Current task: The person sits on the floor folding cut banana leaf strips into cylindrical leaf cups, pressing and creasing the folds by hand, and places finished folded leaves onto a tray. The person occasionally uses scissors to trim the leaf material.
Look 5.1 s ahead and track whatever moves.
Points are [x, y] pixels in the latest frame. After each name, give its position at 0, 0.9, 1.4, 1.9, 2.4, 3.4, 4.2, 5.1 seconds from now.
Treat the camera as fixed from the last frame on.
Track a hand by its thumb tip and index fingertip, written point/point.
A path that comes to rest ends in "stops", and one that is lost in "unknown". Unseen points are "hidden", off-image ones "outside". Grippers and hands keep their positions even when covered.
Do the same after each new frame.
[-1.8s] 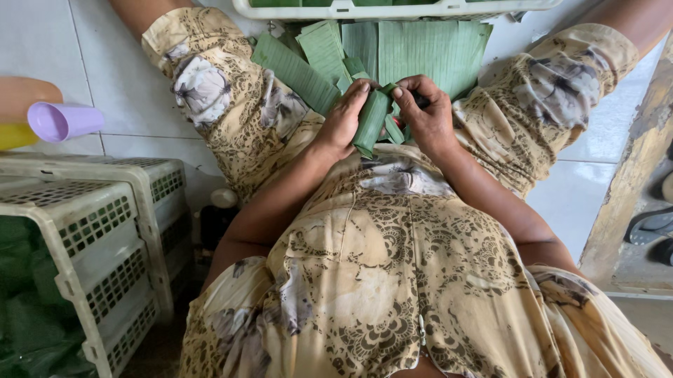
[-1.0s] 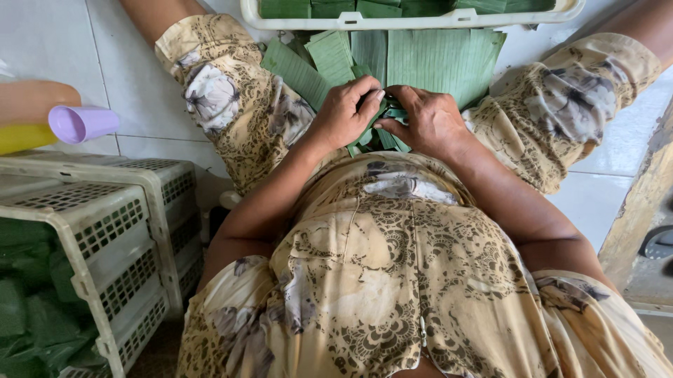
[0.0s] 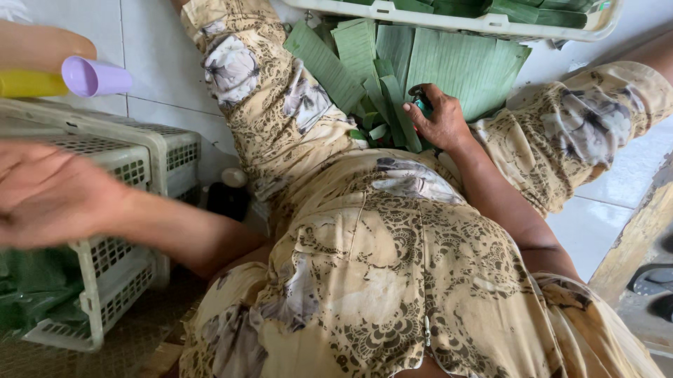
small teal stapler: [421, 103] [502, 62] [493, 50] [616, 68] [597, 136] hidden [183, 130] [188, 82]
narrow banana leaf strip: [357, 48] [397, 33] [429, 61] [432, 54] [461, 97] [485, 121] [300, 87] [290, 77]
narrow banana leaf strip: hidden hidden [456, 47] [566, 53] hidden hidden hidden hidden
right hand: [409, 106]/[418, 93] [486, 48]/[482, 43] [470, 42]/[472, 49] [590, 48]/[586, 54] [586, 121]/[582, 118] [605, 167]/[628, 154] [170, 118]/[170, 118] [166, 72]/[175, 61]

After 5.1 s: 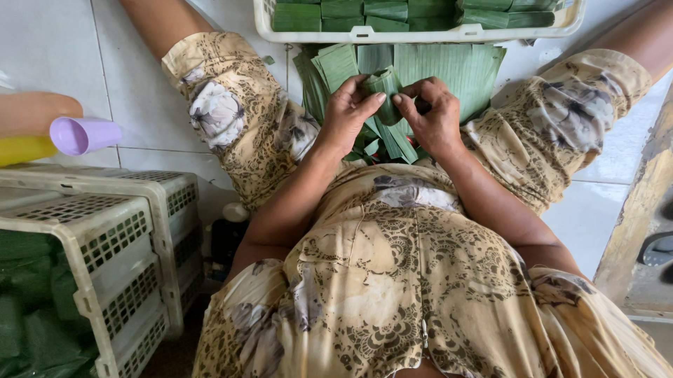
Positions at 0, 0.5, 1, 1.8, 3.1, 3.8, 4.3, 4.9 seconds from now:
small teal stapler: [422, 105] [399, 120] [304, 192] [285, 207] [345, 110] hidden hidden outside
narrow banana leaf strip: [385, 94] [372, 118] [284, 187] [252, 209] hidden hidden hidden hidden
wide banana leaf sheet: [434, 64] [434, 64] [259, 211] [165, 266] [284, 97] [334, 27] outside outside
left hand: [381, 95]/[378, 78] [349, 106]/[352, 103] [270, 172]/[269, 172] [183, 185]/[238, 180] [317, 107]/[314, 67] [347, 7]/[350, 3] outside outside
right hand: [398, 98]/[406, 87] [371, 125]/[377, 118] [285, 188]/[290, 180] [260, 208]/[269, 189] [316, 121]/[327, 82] [357, 1]/[361, 2] outside outside

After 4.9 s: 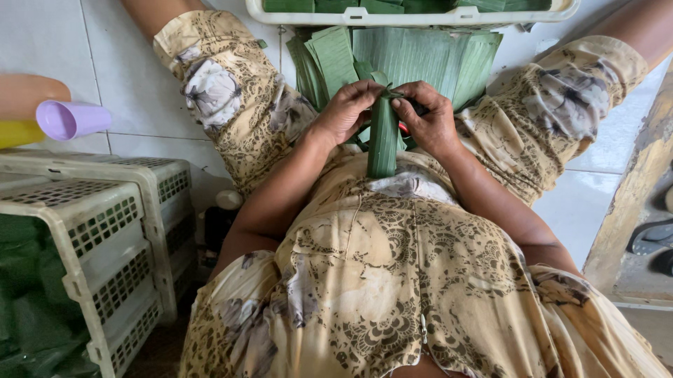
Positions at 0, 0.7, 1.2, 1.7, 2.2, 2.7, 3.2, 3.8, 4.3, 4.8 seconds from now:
small teal stapler: [417, 107] [396, 108] [379, 108] [364, 107] [398, 70] [403, 101] [411, 96] [411, 98] [401, 109] [394, 107]
wide banana leaf sheet: [383, 134] [359, 113] [336, 130] [325, 136] [338, 101] [359, 70] [370, 125] [378, 120] [370, 136] [346, 125]
left hand: [375, 89]/[383, 91] [353, 65]/[372, 80] [359, 81]/[355, 85] [357, 91]/[350, 93] [331, 58]/[357, 56] [367, 79]/[356, 36] [358, 95]/[368, 89] [376, 90]/[366, 73] [373, 111]/[364, 99] [334, 93]/[350, 99]
right hand: [396, 103]/[398, 96] [391, 76]/[387, 80] [362, 119]/[374, 77] [353, 121]/[369, 100] [374, 75]/[381, 45] [381, 95]/[385, 87] [388, 92]/[390, 89] [386, 97]/[391, 89] [381, 108]/[383, 102] [371, 97]/[370, 100]

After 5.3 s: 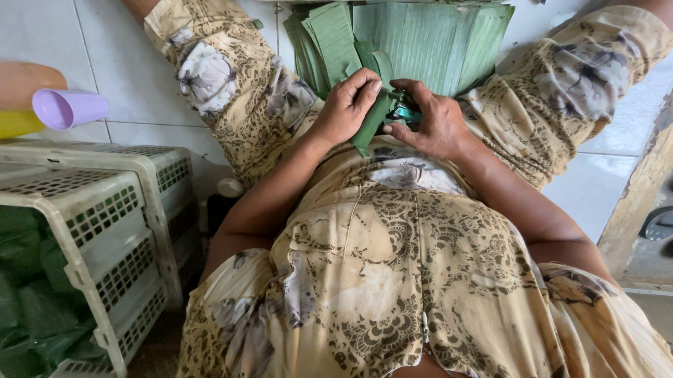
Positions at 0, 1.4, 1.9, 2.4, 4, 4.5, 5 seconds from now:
small teal stapler: [404, 112] [431, 123] [412, 133] [378, 96] hidden hidden hidden
wide banana leaf sheet: [372, 121] hidden hidden hidden hidden [352, 63] [352, 63]
narrow banana leaf strip: [334, 42] [334, 42] [335, 78] [348, 87] [406, 148] [411, 144] [410, 144]
small leaf-wrapped filling: hidden hidden hidden hidden hidden [454, 46] [439, 80]
left hand: [379, 85]/[378, 89] [329, 46]/[347, 52] [349, 98]/[316, 78] [336, 91]/[331, 95] [406, 147]/[414, 137] [413, 142]/[421, 132] [407, 142]/[419, 133]
right hand: [390, 128]/[402, 84] [416, 124]/[427, 113] [402, 133]/[402, 120] [366, 99]/[374, 83] unknown

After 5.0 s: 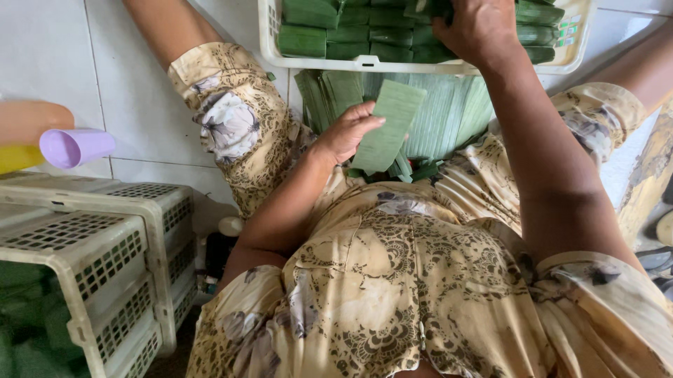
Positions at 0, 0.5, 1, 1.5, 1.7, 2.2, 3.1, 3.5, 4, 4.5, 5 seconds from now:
small teal stapler: hidden hidden [449, 90] [452, 100] [454, 103] [461, 72] [465, 70] [453, 74] stops
narrow banana leaf strip: [387, 126] [389, 90] [413, 68] [426, 69] [422, 90] [434, 66] [442, 57] [429, 61] [422, 76] hidden hidden
wide banana leaf sheet: [436, 121] [436, 121] [436, 121] [436, 121] [436, 121] [436, 121] [436, 121] [436, 121] [421, 57] [421, 58] [434, 48]
small leaf-wrapped filling: [418, 46] [396, 85] hidden hidden hidden hidden hidden hidden hidden hidden hidden
left hand: [384, 121]/[397, 111] [386, 69]/[388, 68] [382, 59]/[406, 64] [398, 57]/[410, 57] [416, 94]/[419, 87] [421, 58]/[418, 39] [372, 35]/[356, 13] [365, 57]/[359, 50] [381, 32]/[409, 30] [418, 73]/[413, 51] [438, 64]/[417, 8]

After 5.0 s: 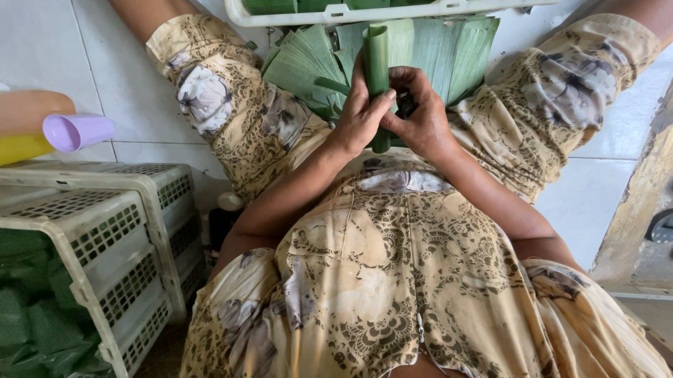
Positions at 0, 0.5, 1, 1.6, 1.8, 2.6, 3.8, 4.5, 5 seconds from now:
small teal stapler: [406, 104] [422, 108] [429, 108] [437, 108] [440, 102] [452, 103] [421, 139] [475, 104] [479, 136]
wide banana leaf sheet: [379, 86] [391, 99] [397, 115] [405, 138] [407, 133] [414, 140] [385, 169] [411, 128] [435, 134]
left hand: [390, 94]/[368, 45] [395, 99]/[386, 75] [394, 76]/[392, 76] [395, 97]/[400, 93] [397, 88]/[404, 88] [420, 95]/[416, 94] [419, 129]/[408, 128] [374, 80]/[417, 81] [437, 139]/[430, 96]
right hand: [376, 111]/[392, 74] [399, 107]/[404, 84] [405, 78]/[402, 71] [411, 104]/[411, 94] [415, 98]/[418, 93] [425, 99]/[430, 98] [414, 152]/[431, 131] [450, 107]/[465, 74] [454, 130]/[455, 127]

